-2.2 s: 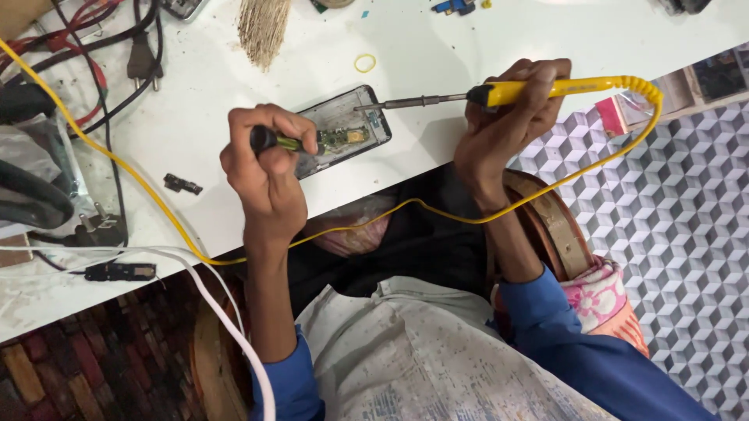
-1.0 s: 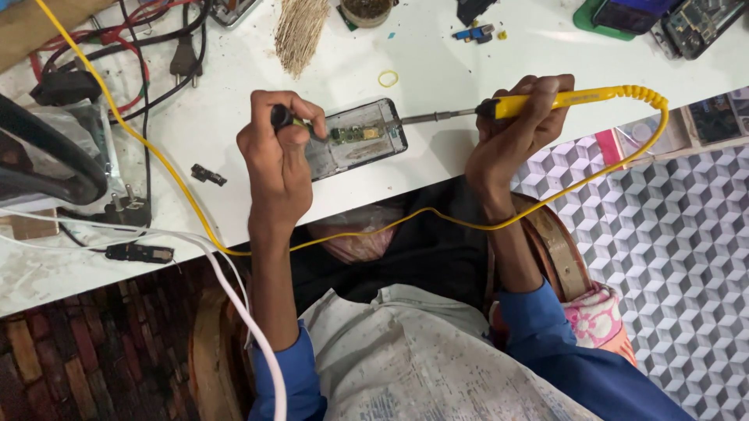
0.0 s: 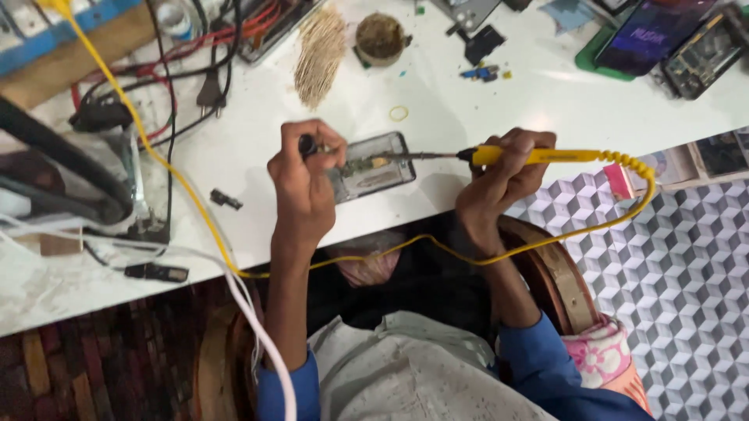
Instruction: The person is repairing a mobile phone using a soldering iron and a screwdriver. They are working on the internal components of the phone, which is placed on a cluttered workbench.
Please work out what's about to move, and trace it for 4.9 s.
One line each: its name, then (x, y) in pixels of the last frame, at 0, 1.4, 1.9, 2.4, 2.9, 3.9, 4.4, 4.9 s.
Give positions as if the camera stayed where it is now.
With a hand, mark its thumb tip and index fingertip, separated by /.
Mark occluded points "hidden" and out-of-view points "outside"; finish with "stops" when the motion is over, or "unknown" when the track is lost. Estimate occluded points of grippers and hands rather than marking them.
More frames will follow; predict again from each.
yellow soldering iron: (488, 154) (448, 120) (439, 117) (482, 117) (473, 63) (464, 67) (511, 97) (532, 135)
black and green screwdriver: (312, 146) (331, 158) (327, 161) (324, 156) (321, 164) stops
left hand: (322, 140)/(327, 137) (346, 151)/(342, 146) (343, 151)/(339, 143) (340, 149)/(337, 145) (339, 158)/(333, 155) (333, 166)/(329, 155) (333, 168)/(330, 158) (335, 176)/(332, 160)
right hand: (530, 138)/(513, 140) (433, 93)/(440, 110) (414, 100)/(424, 114) (477, 106)/(471, 107) (468, 60)/(470, 47) (461, 66)/(460, 50) (502, 99)/(515, 82) (544, 136)/(524, 125)

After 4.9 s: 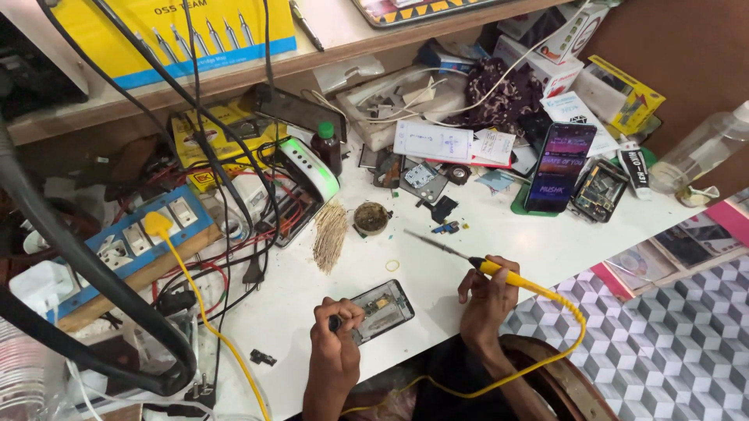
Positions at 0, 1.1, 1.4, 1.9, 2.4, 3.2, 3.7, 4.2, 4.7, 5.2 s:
yellow soldering iron: (496, 270) (487, 279) (488, 281) (482, 288) (476, 291) (483, 291) (501, 289) (494, 285) stops
black and green screwdriver: (336, 323) (334, 313) (338, 308) (317, 331) (318, 326) (324, 331) (373, 332) (355, 314) (336, 341) (351, 324)
small green circuit board: (376, 305) (374, 312) (378, 315) (376, 318) (379, 321) (379, 320) (387, 321) (386, 313) (374, 311) (388, 309)
left hand: (348, 327)/(345, 314) (338, 313)/(339, 305) (349, 305)/(348, 305) (323, 324)/(325, 320) (325, 320)/(327, 319) (332, 324)/(334, 322) (380, 338)/(385, 328) (366, 313)/(367, 312) (341, 339)/(343, 332) (364, 319)/(362, 315)
right hand: (505, 270)/(489, 263) (497, 263)/(485, 273) (497, 266)/(484, 277) (490, 270)/(484, 283) (486, 271)/(479, 285) (493, 274)/(483, 285) (518, 275)/(509, 284) (509, 271)/(497, 281) stops

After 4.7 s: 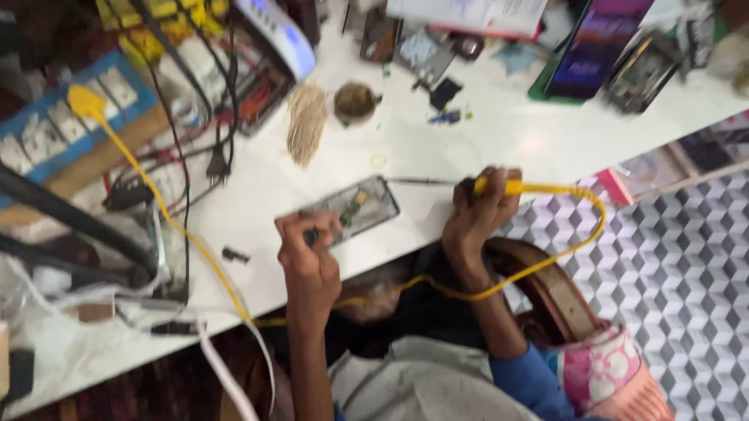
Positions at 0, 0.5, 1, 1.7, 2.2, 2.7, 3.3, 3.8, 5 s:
yellow soldering iron: (488, 186) (489, 184) (494, 191) (500, 191) (502, 192) (504, 192) (493, 219) (531, 220) (549, 203)
black and green screwdriver: (312, 236) (328, 219) (319, 220) (340, 211) (341, 208) (348, 199) (336, 198) (360, 230) hidden
small green circuit board: (355, 206) (370, 204) (363, 206) (385, 205) (380, 207) (381, 209) (375, 214) (391, 205) (386, 199)
left hand: (319, 234)/(320, 226) (344, 214)/(340, 209) (331, 211)/(331, 208) (350, 210)/(353, 206) (349, 208)/(355, 202) (349, 209)/(358, 195) (348, 196)/(352, 198) (370, 232)/(373, 222) (378, 207)/(377, 177)
right hand: (504, 170)/(492, 181) (507, 169)/(493, 181) (513, 174)/(496, 187) (519, 175)/(505, 188) (519, 176)/(508, 188) (524, 178)/(510, 189) (508, 207)/(501, 213) (554, 212)/(541, 212) (573, 197)/(562, 198)

